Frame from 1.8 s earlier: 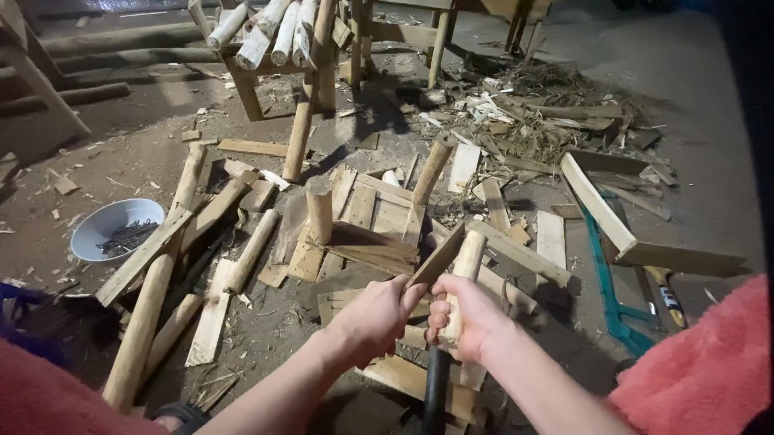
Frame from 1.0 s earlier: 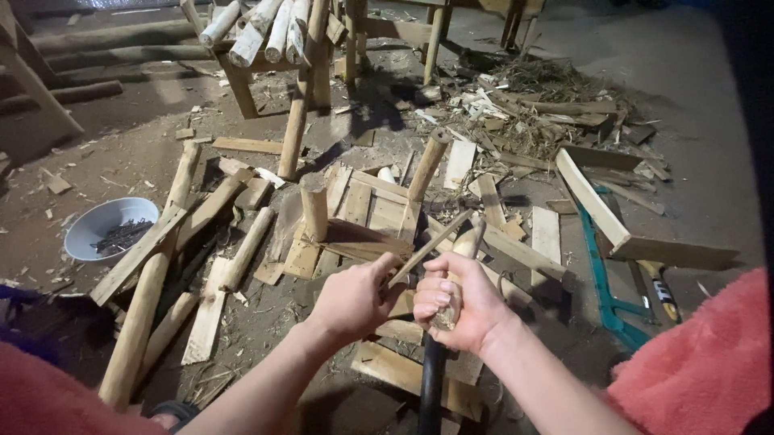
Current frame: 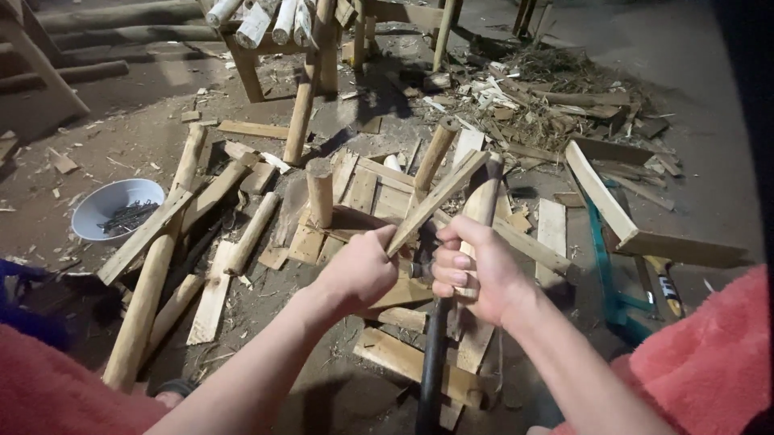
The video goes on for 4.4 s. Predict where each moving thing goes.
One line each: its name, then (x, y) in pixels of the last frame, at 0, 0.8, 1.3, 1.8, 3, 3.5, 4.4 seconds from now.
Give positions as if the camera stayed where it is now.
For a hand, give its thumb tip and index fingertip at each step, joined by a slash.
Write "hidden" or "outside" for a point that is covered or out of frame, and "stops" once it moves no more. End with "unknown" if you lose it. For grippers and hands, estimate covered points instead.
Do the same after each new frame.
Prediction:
short round wooden leg: (478, 224) (473, 227) (458, 240) (412, 261) (410, 252) (409, 235) (411, 232)
flat brown wooden plank: (433, 205) (415, 224) (396, 248) (360, 281) (343, 268) (331, 277) (351, 253)
left hand: (392, 261)/(403, 254) (406, 287)/(380, 274) (395, 299)/(389, 306) (381, 247)/(370, 278) (375, 242)/(367, 254) (365, 203)/(352, 251) (356, 193)/(374, 239)
right hand: (442, 233)/(460, 243) (436, 243)/(445, 252) (426, 238)/(442, 255) (388, 282)/(379, 292) (391, 276)/(385, 285) (386, 280)/(391, 280) (408, 262)/(411, 259)

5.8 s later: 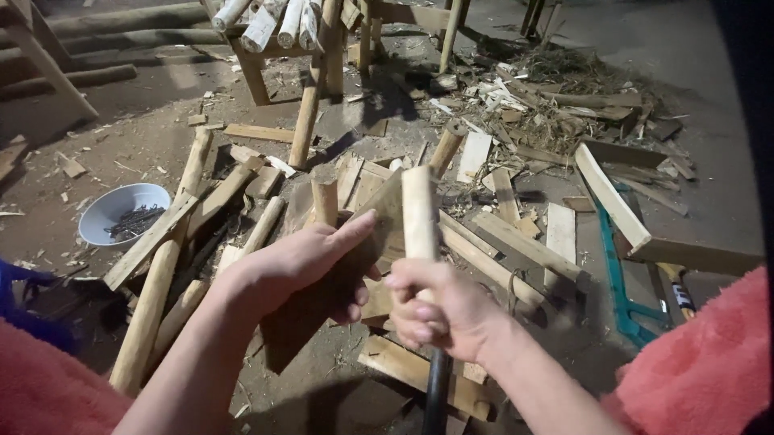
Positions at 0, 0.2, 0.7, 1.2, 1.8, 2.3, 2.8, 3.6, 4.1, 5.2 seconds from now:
short round wooden leg: (422, 244) (418, 250) (428, 248) (437, 240) (439, 240) (429, 256) (457, 229) (448, 250) (441, 267) (435, 262)
flat brown wooden plank: (333, 278) (343, 278) (353, 286) (378, 239) (375, 248) (364, 262) (386, 248) (425, 217) (414, 207) (390, 211)
left hand: (371, 219)/(369, 281) (376, 224)/(368, 286) (402, 233)/(388, 289) (394, 219)/(382, 276) (387, 220)/(374, 271) (386, 238)/(368, 278) (400, 215)/(405, 258) (439, 223)/(404, 217) (432, 242)/(382, 180) (395, 230)/(370, 209)
right hand: (388, 288)/(411, 296) (393, 295)/(408, 300) (412, 284)/(415, 294) (418, 264)/(426, 280) (405, 271)/(420, 281) (401, 284)/(408, 292) (433, 240)/(434, 248) (427, 237)/(414, 251) (460, 194)/(442, 263) (440, 227)/(405, 239)

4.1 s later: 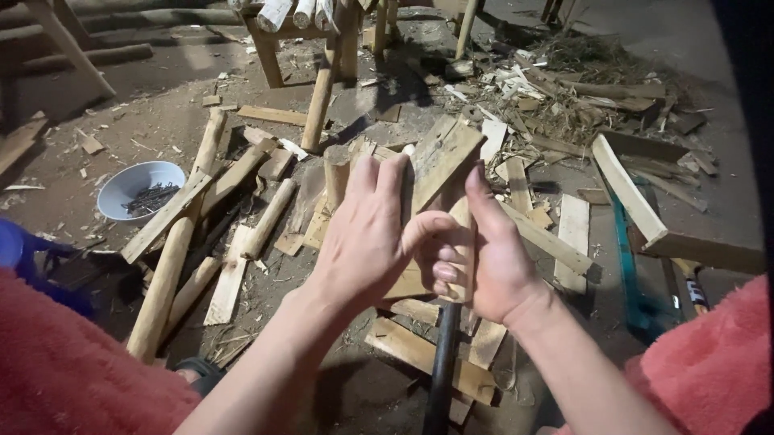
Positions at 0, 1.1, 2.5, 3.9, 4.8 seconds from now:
short round wooden leg: (458, 242) (452, 237) (463, 228) (448, 244) (382, 263)
flat brown wooden plank: (433, 181) (407, 187) (431, 170) (406, 254) (330, 327)
left hand: (451, 215)/(401, 154) (413, 205)/(387, 186) (442, 183)/(412, 188) (404, 217)/(397, 243) (385, 247)/(389, 275)
right hand: (480, 170)/(459, 238) (459, 201)/(422, 213) (441, 237)/(455, 239) (422, 241)/(425, 243) (415, 298)/(417, 294)

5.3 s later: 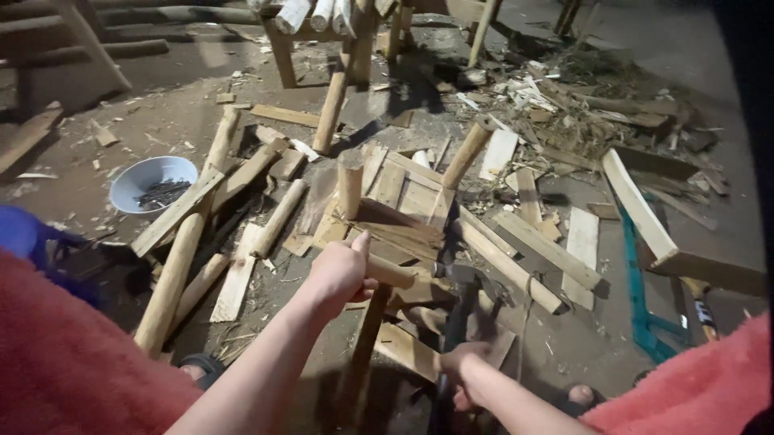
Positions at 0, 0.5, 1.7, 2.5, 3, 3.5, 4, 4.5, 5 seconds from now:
short round wooden leg: (377, 268) (374, 275) (349, 253) (373, 248) (361, 262) (362, 266) (392, 293) (386, 302) (359, 258)
flat brown wooden plank: (363, 344) (297, 320) (322, 328) (369, 327) (354, 325) (363, 332) (370, 314) (381, 370) (388, 292)
black-handled claw hammer: (453, 338) (445, 333) (435, 318) (441, 300) (427, 306) (416, 273) (418, 301) (422, 324) (429, 310)
left hand: (363, 235)/(377, 266) (373, 243)/(385, 283) (356, 222)/(354, 245) (349, 212)/(359, 236) (351, 209)/(351, 229) (347, 211)/(346, 226) (326, 244)/(335, 253) (390, 272)/(360, 308) (359, 275)/(357, 274)
right hand: (443, 358)/(457, 371) (433, 312)/(425, 314) (416, 315)/(416, 312) (424, 303)/(449, 256) (413, 318)/(431, 262) (405, 293)/(427, 230) (412, 322)/(420, 284) (412, 319)/(422, 271) (415, 304)/(434, 249)

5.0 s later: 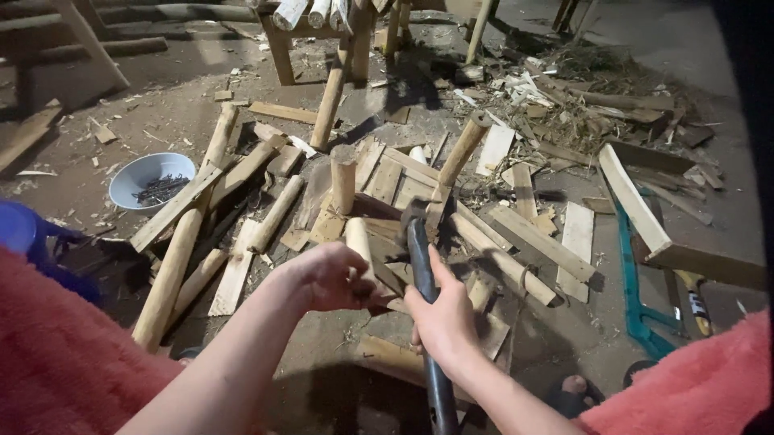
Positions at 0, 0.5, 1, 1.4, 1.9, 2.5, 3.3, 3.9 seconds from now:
short round wooden leg: (360, 254) (346, 270) (342, 270) (347, 266) (350, 271) (315, 237) (332, 244) (343, 250)
flat brown wooden plank: (389, 288) (385, 283) (404, 265) (416, 275) (394, 274) (395, 283) (393, 282) (414, 282)
black-handled claw hammer: (428, 302) (406, 318) (417, 270) (420, 308) (423, 223) (423, 305) (453, 309) (464, 342)
left hand: (360, 271)/(359, 270) (355, 266)/(372, 298) (348, 267)/(366, 291) (344, 257)/(364, 276) (346, 262)/(366, 284) (298, 234)/(326, 240) (349, 269)/(345, 276) (359, 265)/(355, 271)
right hand: (415, 299)/(435, 245) (398, 333)/(404, 268) (406, 294)/(410, 295) (412, 324)/(422, 328) (403, 247)/(411, 258) (412, 313)/(417, 319) (439, 294)/(439, 305) (451, 325)/(472, 325)

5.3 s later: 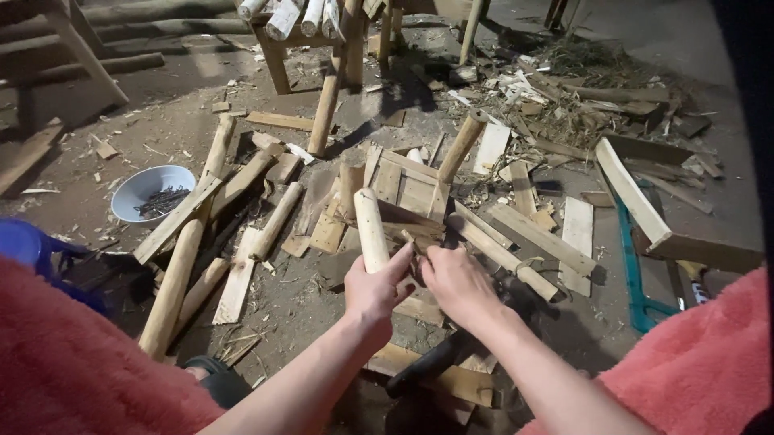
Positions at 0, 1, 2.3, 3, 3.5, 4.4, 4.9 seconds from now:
short round wooden leg: (373, 239) (403, 238) (350, 236) (379, 318) stops
flat brown wooden plank: (415, 256) (436, 250) (469, 219) (445, 214) (380, 264) (406, 258) (406, 264)
black-handled claw hammer: (450, 350) (450, 350) (450, 350) (450, 350) (450, 350) (455, 313) (459, 290)
left hand: (413, 249)/(394, 257) (451, 272)/(420, 264) (370, 235)/(365, 256) (389, 268)/(390, 231) (359, 276)/(356, 273) (372, 276)/(381, 264) (377, 311)/(373, 276)
right hand: (422, 259)/(430, 279) (415, 230)/(447, 247) (502, 196)/(494, 192) (516, 183)/(465, 169) (452, 320)/(479, 329) (446, 308)/(443, 310) (460, 294)/(468, 282)

